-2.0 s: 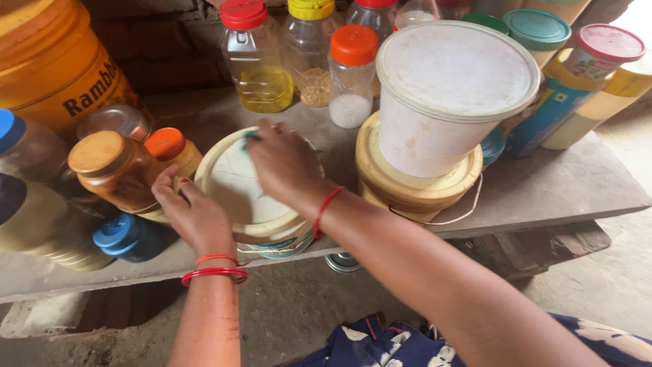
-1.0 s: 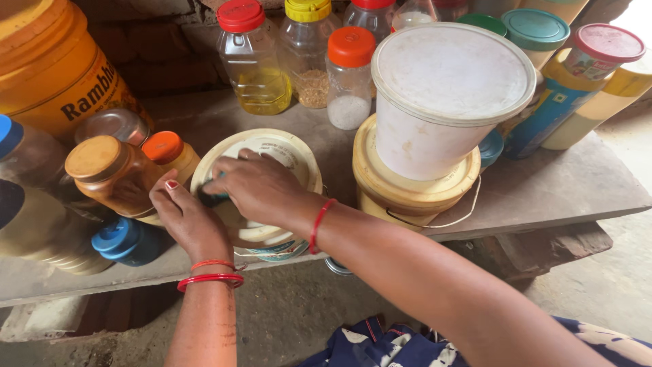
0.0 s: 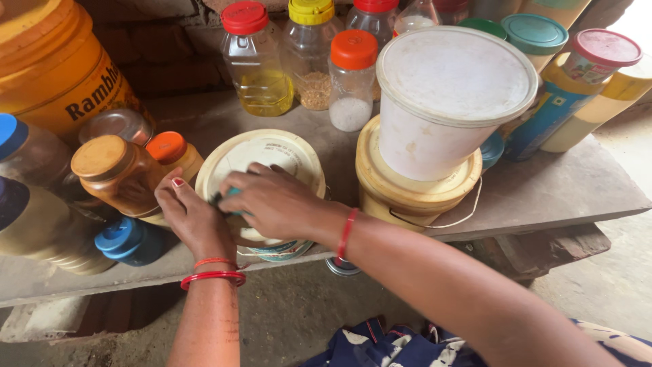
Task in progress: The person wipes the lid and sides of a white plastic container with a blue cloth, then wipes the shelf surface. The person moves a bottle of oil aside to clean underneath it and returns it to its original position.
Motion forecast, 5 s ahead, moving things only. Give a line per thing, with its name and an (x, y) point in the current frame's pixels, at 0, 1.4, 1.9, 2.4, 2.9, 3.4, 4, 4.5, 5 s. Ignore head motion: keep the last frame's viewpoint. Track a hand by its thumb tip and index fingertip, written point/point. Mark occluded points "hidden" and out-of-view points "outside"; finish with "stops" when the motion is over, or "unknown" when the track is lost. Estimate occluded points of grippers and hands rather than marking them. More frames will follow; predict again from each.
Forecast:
teal cleaning cloth: (230, 199) (236, 207) (239, 211) (222, 170) (226, 164) (247, 218) (218, 177) (273, 147) (228, 154)
left hand: (177, 183)/(182, 174) (176, 180)/(181, 172) (171, 182)/(181, 172) (197, 174)/(185, 170) (183, 179)/(186, 172) (180, 180)/(186, 173) (187, 176)/(186, 171) (200, 177)/(185, 168) (200, 178)/(186, 169)
right hand: (247, 216)/(225, 211) (254, 217)/(230, 216) (246, 213)/(226, 213) (238, 164)/(219, 166) (241, 180)/(226, 171) (253, 216)/(247, 222) (228, 184)/(211, 182) (276, 164)/(282, 161) (254, 182)/(232, 165)

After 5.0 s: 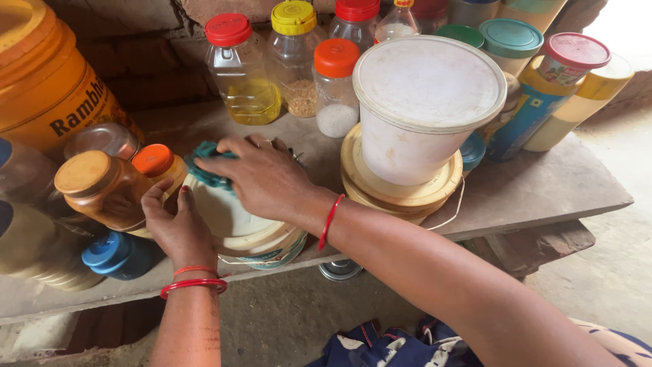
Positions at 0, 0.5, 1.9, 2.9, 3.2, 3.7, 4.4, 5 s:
white lidded bucket with teal label: (247, 203) (247, 202) (245, 203) (246, 203) (250, 204) (248, 204) (247, 203) (226, 183)
teal cleaning cloth: (210, 165) (197, 189) (291, 206) (243, 152) (267, 154) (287, 157) (288, 155) (273, 128)
left hand: (184, 189)/(170, 181) (165, 191)/(170, 185) (176, 191)/(168, 183) (179, 190)/(173, 182) (182, 189)/(178, 182) (191, 188)/(188, 182) (197, 197)/(197, 205) (167, 182)/(174, 189)
right hand: (237, 192)/(214, 175) (226, 209)/(199, 201) (223, 232)/(227, 217) (256, 169)/(249, 160) (278, 171)/(265, 153) (285, 174)/(287, 144) (288, 171)/(290, 143) (274, 148)/(273, 112)

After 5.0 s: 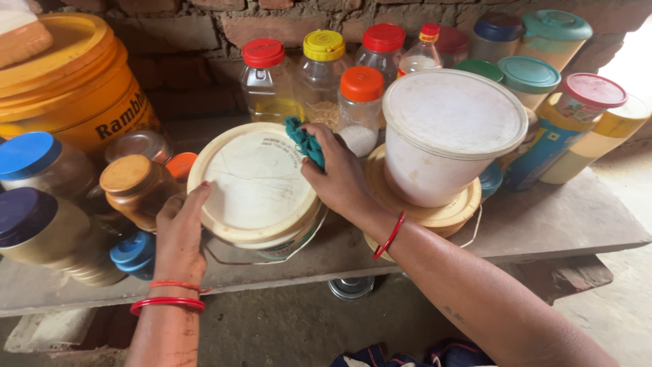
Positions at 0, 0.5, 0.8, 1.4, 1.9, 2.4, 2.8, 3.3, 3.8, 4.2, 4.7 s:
white lidded bucket with teal label: (257, 190) (245, 155) (159, 53) (30, 40) (30, 43) (15, 42) (30, 54) (28, 67) (32, 63) (40, 68) (40, 68)
teal cleaning cloth: (306, 143) (302, 100) (269, 10) (107, 44) (101, 55) (113, 76) (150, 98) (185, 111) (194, 116) (197, 117) (217, 126)
left hand: (204, 185)/(206, 192) (183, 159)/(185, 157) (56, 49)/(71, 47) (3, 28)/(7, 30) (47, 60)/(14, 54) (73, 76)/(69, 42) (85, 85)/(96, 57) (109, 92)/(107, 72) (116, 98)/(119, 76) (156, 154)/(158, 129) (169, 159)/(170, 133)
right hand: (305, 161)/(306, 128) (295, 115)/(305, 85) outside (86, 30)/outside (75, 40)/(76, 3) (98, 71)/(91, 24) (139, 104)/(130, 74) (176, 115)/(170, 90) (185, 118)/(182, 95) (187, 119)/(184, 96) (212, 120)/(208, 111)

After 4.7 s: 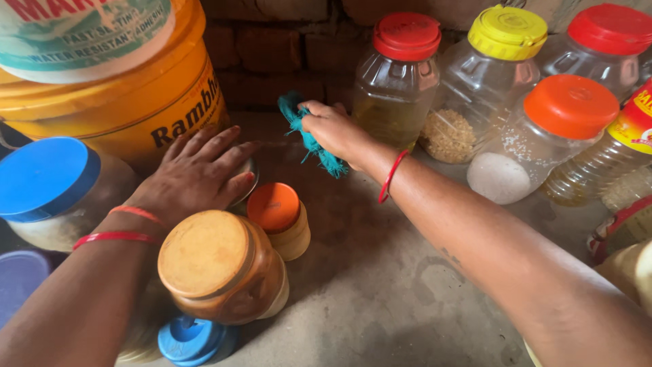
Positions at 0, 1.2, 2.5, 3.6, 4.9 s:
teal cleaning cloth: (309, 133) (298, 128) (304, 132) (375, 206) (364, 216)
left hand: (250, 183)/(253, 142) (259, 190)/(265, 142) (259, 184)/(261, 138) (343, 188)/(327, 153) (319, 206)/(313, 163)
right hand: (306, 126)/(298, 109) (295, 152)/(292, 144) (327, 149)/(314, 143) (401, 213)/(379, 196) (338, 239)/(335, 220)

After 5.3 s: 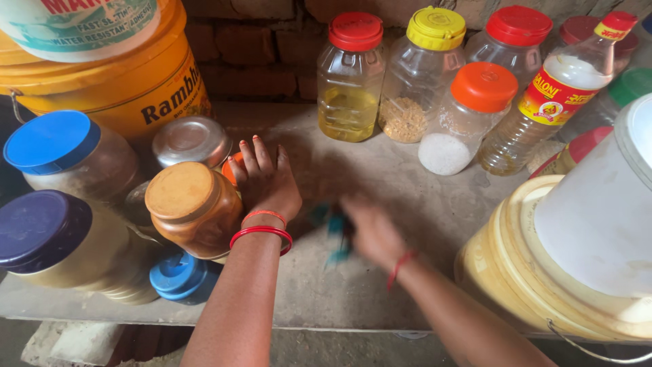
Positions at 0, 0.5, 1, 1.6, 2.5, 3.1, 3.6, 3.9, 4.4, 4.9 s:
teal cleaning cloth: (336, 230) (334, 249) (308, 172) (298, 256) (288, 147) (358, 150) (351, 276) (373, 200) (332, 195) (334, 197)
left hand: (283, 180)/(277, 144) (284, 179)/(278, 144) (284, 180)/(277, 145) (286, 181)/(281, 147) (287, 191)/(285, 170) (289, 188)/(287, 173) (289, 183)/(286, 171) (290, 180)/(286, 169) (350, 120)/(310, 76) (377, 46)/outside
right hand: (349, 220)/(341, 208) (341, 271)/(324, 252) (321, 186)/(310, 172) (320, 251)/(305, 242) (285, 171)/(281, 154) (363, 162)/(348, 148) (383, 281)/(352, 262) (384, 214)/(370, 197) (336, 211)/(321, 194) (336, 214)/(321, 195)

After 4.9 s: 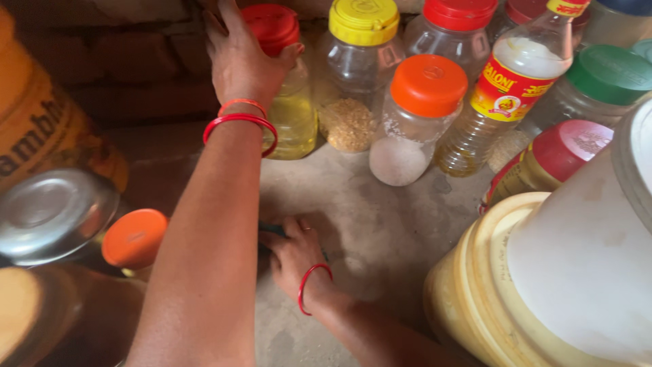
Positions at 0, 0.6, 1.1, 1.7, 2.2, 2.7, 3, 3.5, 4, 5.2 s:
teal cleaning cloth: (273, 234) (266, 234) (254, 234) (243, 234) (249, 153) (212, 144) (294, 121) (312, 213) (303, 172) (336, 188)
red-lidded clear jar of yellow oil: (280, 87) (287, 112) (380, 171) (429, 194) stops
left hand: (298, 50)/outside (298, 86)/(235, 28) (410, 156)/(346, 77) (346, 181)/(297, 126) (212, 214)/(186, 182) (213, 219)/(193, 194) (215, 216)/(198, 198) (217, 216)/(205, 197) (219, 218)/(210, 202) (237, 220)/(212, 200)
right hand: (277, 255)/(257, 235) (276, 258)/(255, 237) (280, 262)/(264, 248) (278, 258)/(260, 243) (267, 181)/(247, 150) (226, 161)/(214, 148) (290, 139)/(296, 113) (324, 248)/(323, 213) (308, 187)/(300, 172) (324, 220)/(337, 185)

